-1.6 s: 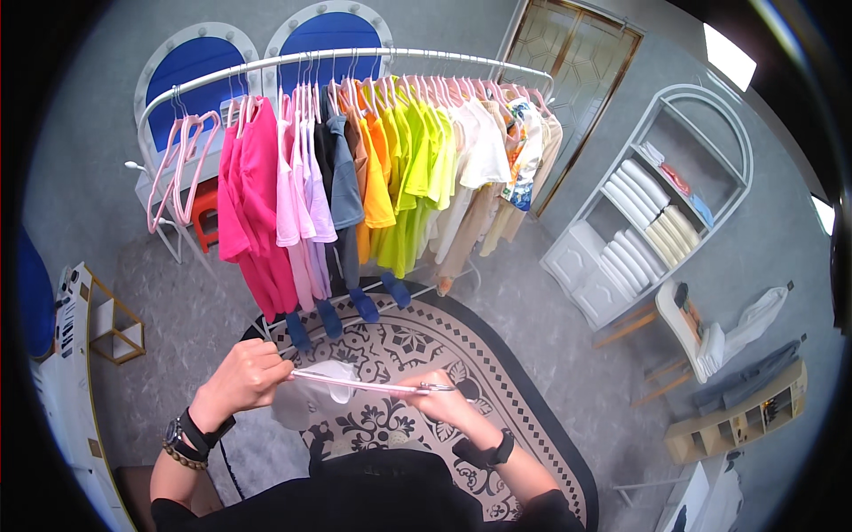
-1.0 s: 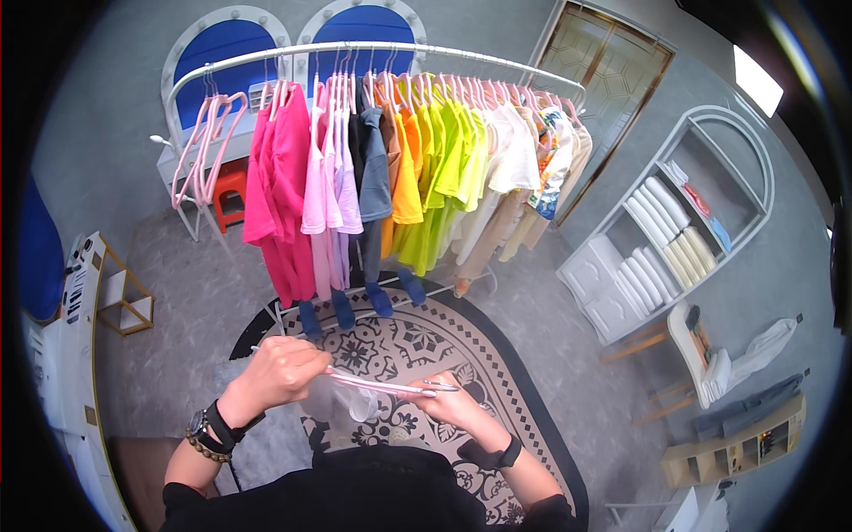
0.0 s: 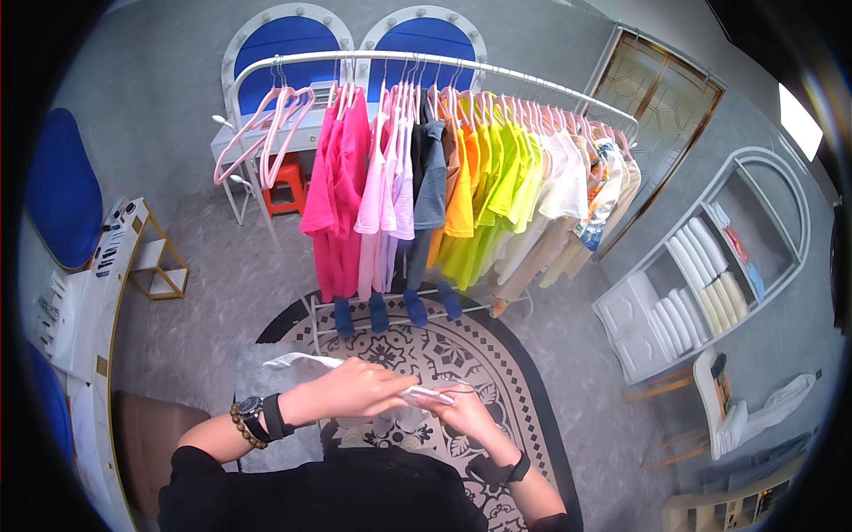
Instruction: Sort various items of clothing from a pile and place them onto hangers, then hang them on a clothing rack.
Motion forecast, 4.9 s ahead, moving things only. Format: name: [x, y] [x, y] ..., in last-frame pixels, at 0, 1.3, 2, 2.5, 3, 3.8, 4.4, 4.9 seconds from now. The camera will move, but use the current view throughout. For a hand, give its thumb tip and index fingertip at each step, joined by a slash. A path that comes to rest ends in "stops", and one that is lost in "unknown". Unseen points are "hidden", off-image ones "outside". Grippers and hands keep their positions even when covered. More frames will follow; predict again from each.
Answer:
white T-shirt with red lettering: [373, 410] [388, 386] [447, 369] [547, 347] [580, 319] [611, 261] [608, 227] [602, 167]
pink hanger: [423, 395] [394, 329] [470, 342] [602, 335] [605, 301] [622, 212] [609, 183] [600, 133]
left hand: [395, 395]/[405, 382] [336, 323]/[334, 313] [415, 331]/[420, 316] [443, 281]/[455, 273] [564, 294]/[574, 291] [569, 183]/[565, 160] [574, 171]/[564, 162] [551, 175]/[531, 159]
right hand: [420, 401]/[429, 407] [494, 401]/[497, 394] [509, 361]/[515, 359] [621, 352]/[627, 349] [612, 349]/[615, 335] [657, 278]/[642, 254] [644, 233]/[625, 214] [628, 176]/[616, 158]

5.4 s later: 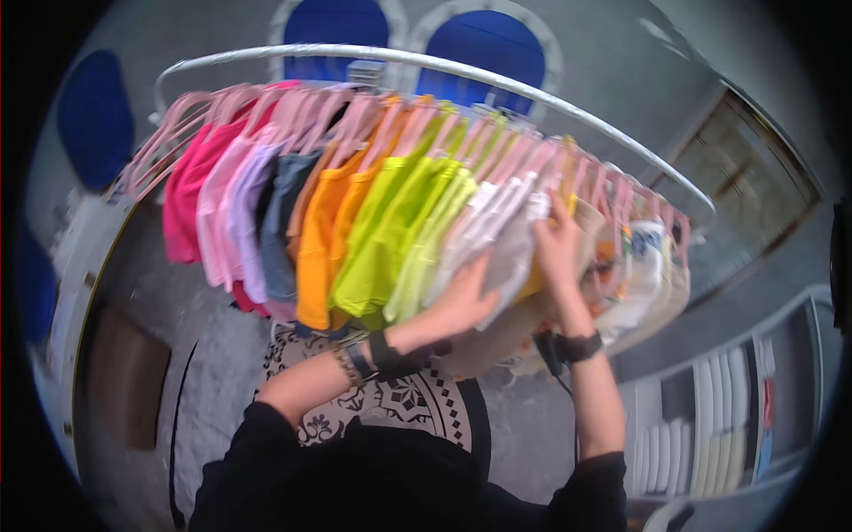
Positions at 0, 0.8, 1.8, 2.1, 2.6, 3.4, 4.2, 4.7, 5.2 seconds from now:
white T-shirt with red lettering: [513, 253] [501, 272] stops
yellow T-shirt on a pink hanger: [564, 186] [565, 254] [489, 482] [439, 497] [335, 420] [344, 391] [306, 318] [340, 223] [333, 241]
left hand: [498, 295]/[490, 249] [469, 310]/[483, 270] [385, 321]/[401, 312] [347, 303]/[358, 274] [358, 235]/[370, 217] [301, 268]/[314, 243] [312, 230]/[307, 195] [310, 249]/[310, 209] [293, 301]/[302, 288]
right hand: [541, 223]/[555, 187] [593, 229]/[588, 205] outside/[579, 530] outside/[528, 517] [446, 522]/[449, 456] [414, 475]/[409, 415] [365, 365]/[393, 291] [348, 163]/[349, 174] [341, 330]/[346, 317]

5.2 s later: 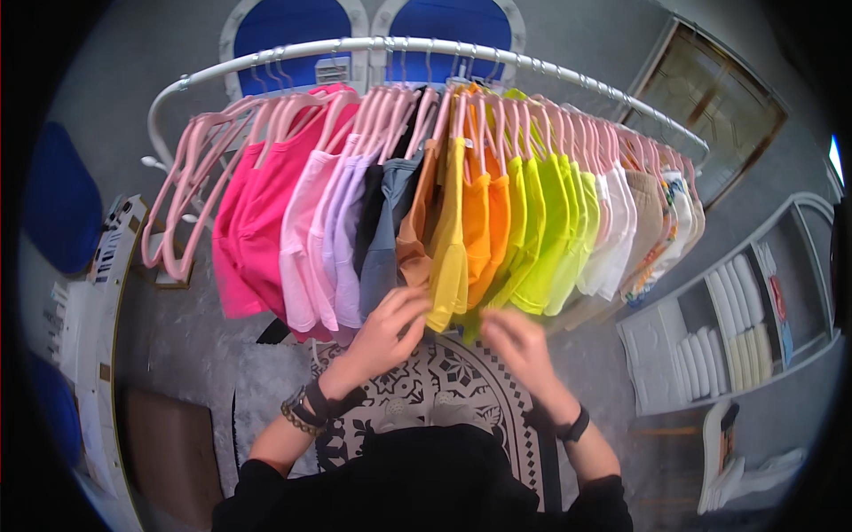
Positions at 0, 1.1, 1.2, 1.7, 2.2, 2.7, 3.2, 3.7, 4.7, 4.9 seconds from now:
left hand: [423, 320]/[427, 303] outside outside unknown
right hand: [491, 329]/[487, 315] outside outside outside unknown

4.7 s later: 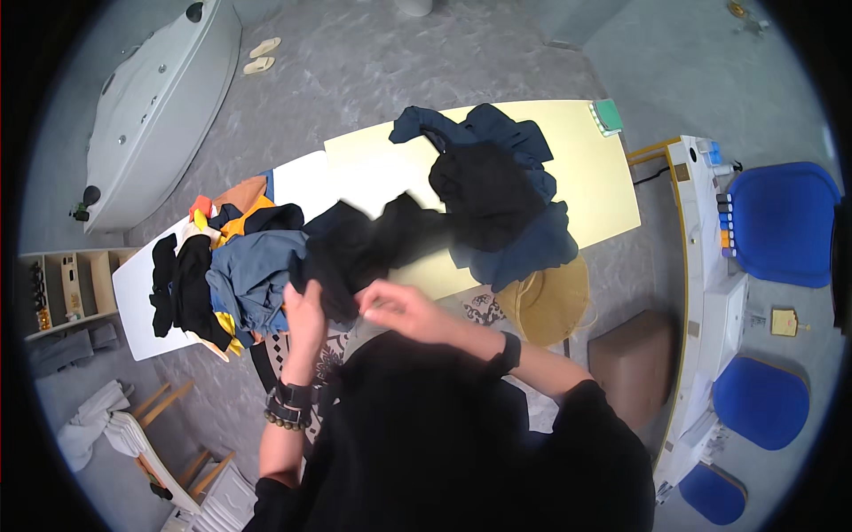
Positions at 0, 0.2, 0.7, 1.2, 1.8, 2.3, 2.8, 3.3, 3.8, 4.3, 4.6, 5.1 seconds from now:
dark navy garment: [273, 219] [273, 219] [273, 219] hidden hidden hidden hidden hidden hidden hidden [241, 270] hidden
grey-blue garment: [260, 266] [260, 266] [260, 266] [260, 266] [260, 266] [260, 266] [260, 266] [260, 266] [260, 266] [280, 296] [290, 309] [478, 130]
black T-shirt: [366, 246] [333, 275] [280, 270] [251, 262] [251, 262] [251, 262] [251, 262] [251, 262] [251, 262] [271, 244] [325, 206] [478, 163]
black T-shirt with white tag: [486, 193] [486, 193] [483, 188] [293, 258] [350, 191] [350, 191] [350, 191] [350, 191] [350, 191] [350, 191] [299, 310] [446, 204]
navy T-shirt: [426, 126] [426, 126] [426, 126] [461, 173] [383, 243] [332, 268] [385, 290] [351, 297] [427, 242] [411, 241] stops
navy T-shirt with pink and white print: [532, 246] [532, 246] [532, 246] [532, 246] [532, 246] [521, 216] [383, 243] [354, 260] [432, 216] [434, 190] [434, 190] hidden
navy T-shirt with pink and white print: [522, 137] [522, 137] [522, 137] [522, 137] [522, 137] [522, 137] [522, 137] [488, 169] [524, 180] [519, 168] stops
left hand: [313, 279]/[316, 270] [257, 280]/[255, 281] [141, 295]/[117, 289] [262, 286]/[238, 262] [347, 277]/[353, 270] [299, 289]/[300, 273] [364, 274]/[369, 267] [318, 301]/[320, 282] [452, 247]/[440, 224] [273, 279]/[241, 259] [314, 250]/[303, 237] [258, 277]/[234, 252]
right hand: [371, 313]/[368, 307] [443, 248]/[448, 236] [472, 199]/[478, 193] [437, 227]/[447, 211] [372, 314]/[372, 303] [492, 227]/[511, 219] [408, 279]/[399, 269] [461, 217]/[469, 215] [570, 187]/[566, 174] [505, 223]/[501, 221] [424, 249]/[418, 242] [568, 173]/[550, 157]

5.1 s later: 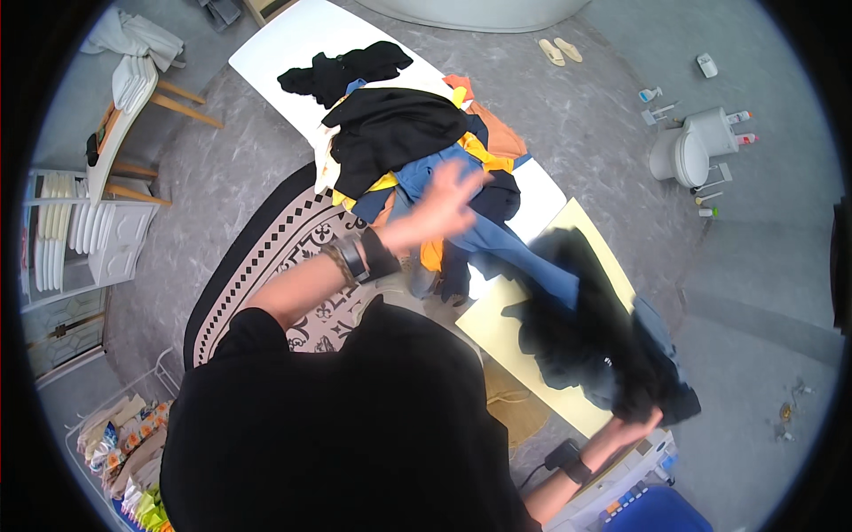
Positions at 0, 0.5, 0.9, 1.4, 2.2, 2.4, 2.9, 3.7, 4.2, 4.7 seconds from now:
grey-blue garment: [650, 332] [612, 332] hidden hidden hidden hidden hidden hidden hidden hidden
black T-shirt: [599, 319] [567, 258] [567, 258] [567, 258] [567, 258] [567, 258] [567, 258] [567, 258] hidden hidden
black garment: [393, 130] [390, 127] [569, 266] [612, 348] [555, 321] [555, 321] [555, 321] [555, 321] hidden hidden
blue T-shirt: [479, 226] [479, 226] [485, 227] [566, 296] [612, 348] [627, 355] [657, 389] outside outside outside
black T-shirt with white print: [498, 197] [498, 197] [500, 215] [502, 233] [503, 233] [502, 264] [505, 307] hidden hidden hidden
left hand: [469, 213]/[489, 180] [419, 150]/[426, 134] [558, 343]/[579, 325] [463, 258]/[476, 243] [500, 238]/[502, 220] [515, 275]/[531, 240] [636, 273]/[626, 270] unknown
right hand: [652, 403]/[653, 385] [569, 349]/[567, 341] [582, 310]/[575, 295] [631, 364]/[630, 350] [655, 383]/[662, 370] [658, 390]/[672, 373] [636, 369]/[650, 363] [507, 465]/[533, 419] [279, 517]/[260, 498] [188, 516]/[183, 507]

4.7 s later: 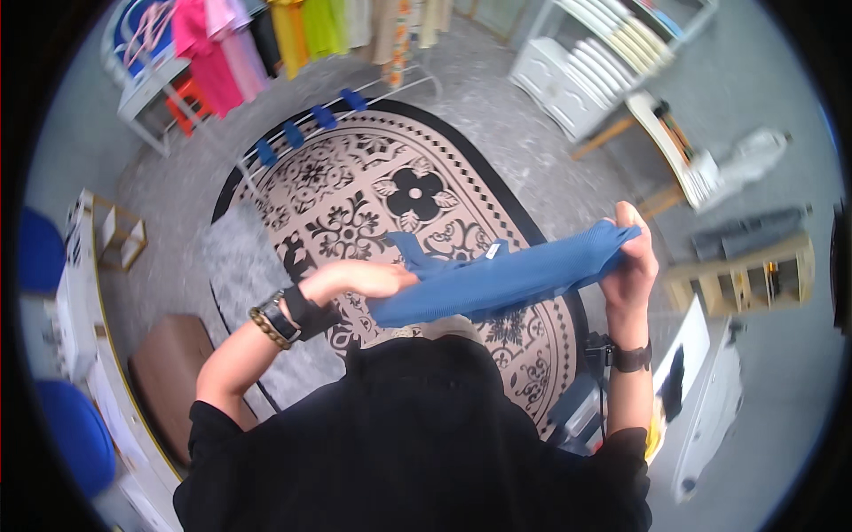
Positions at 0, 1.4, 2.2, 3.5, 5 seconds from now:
blue T-shirt: [499, 279] [341, 123] [348, 106] [346, 107] [371, 86]
left hand: [414, 279]/[415, 280] [316, 158]/[314, 166] [314, 144]/[326, 141] [315, 156]/[337, 146] [343, 110]/[365, 97]
right hand: [626, 241]/[629, 241] [367, 75]/[373, 79] [385, 59]/[399, 68] [371, 55]/[383, 64] [392, 53]/[399, 65]

